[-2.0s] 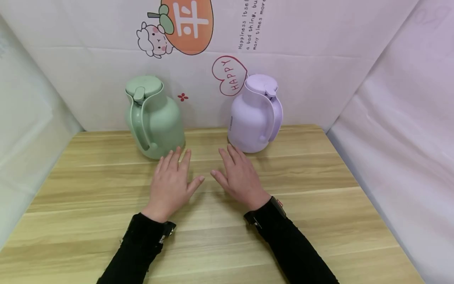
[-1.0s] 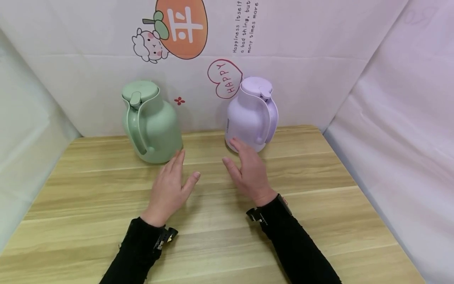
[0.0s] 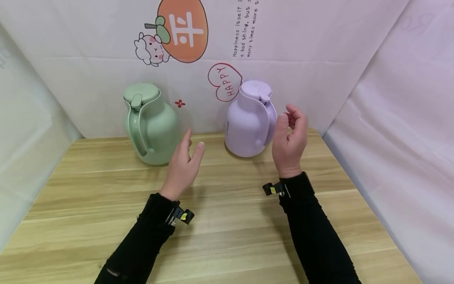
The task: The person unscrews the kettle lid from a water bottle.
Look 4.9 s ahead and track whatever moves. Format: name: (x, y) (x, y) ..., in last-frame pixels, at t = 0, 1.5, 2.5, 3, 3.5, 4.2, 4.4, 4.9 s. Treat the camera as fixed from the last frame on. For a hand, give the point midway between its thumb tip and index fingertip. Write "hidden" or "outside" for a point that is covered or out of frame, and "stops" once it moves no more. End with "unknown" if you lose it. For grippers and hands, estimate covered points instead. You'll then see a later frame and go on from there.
purple kettle: (250, 123) (250, 123) (252, 125) (248, 127) (244, 131) (237, 135) (235, 137) (232, 139)
purple kettle lid: (255, 90) (255, 90) (257, 90) (254, 92) (249, 96) (242, 99) (239, 100) (236, 104)
left hand: (200, 135) (226, 116) (235, 116) (232, 117) (228, 120) (222, 126) (219, 127) (215, 129)
right hand: (289, 111) (283, 104) (275, 112) (273, 112) (272, 115) (266, 121) (264, 122) (261, 124)

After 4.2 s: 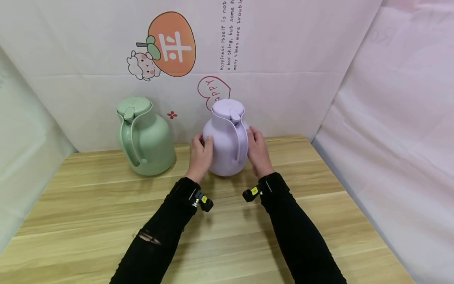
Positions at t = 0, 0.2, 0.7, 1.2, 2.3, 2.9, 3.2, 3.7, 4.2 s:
purple kettle: (226, 142) (224, 143) (220, 146) (219, 148) (215, 155) (213, 159) (213, 161) stops
purple kettle lid: (228, 108) (226, 109) (223, 112) (221, 114) (216, 120) (214, 123) (213, 125) stops
left hand: (211, 134) (209, 135) (205, 137) (203, 137) (198, 144) (197, 148) (197, 151) (197, 153) (196, 155)
right hand: (253, 128) (252, 129) (249, 131) (247, 132) (243, 138) (241, 141) (240, 143) stops

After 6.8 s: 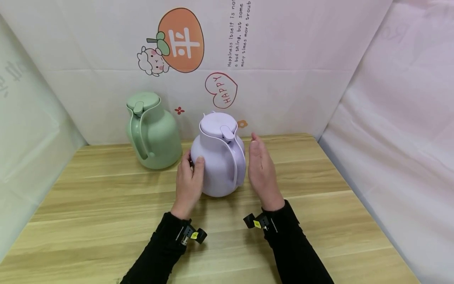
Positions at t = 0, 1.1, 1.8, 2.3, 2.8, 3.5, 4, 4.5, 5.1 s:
left hand: (202, 151) (202, 151) (202, 150) (202, 150) (203, 150) (188, 141) (201, 116) (230, 118) (236, 129)
right hand: (258, 136) (234, 153) (232, 154) (230, 160) stops

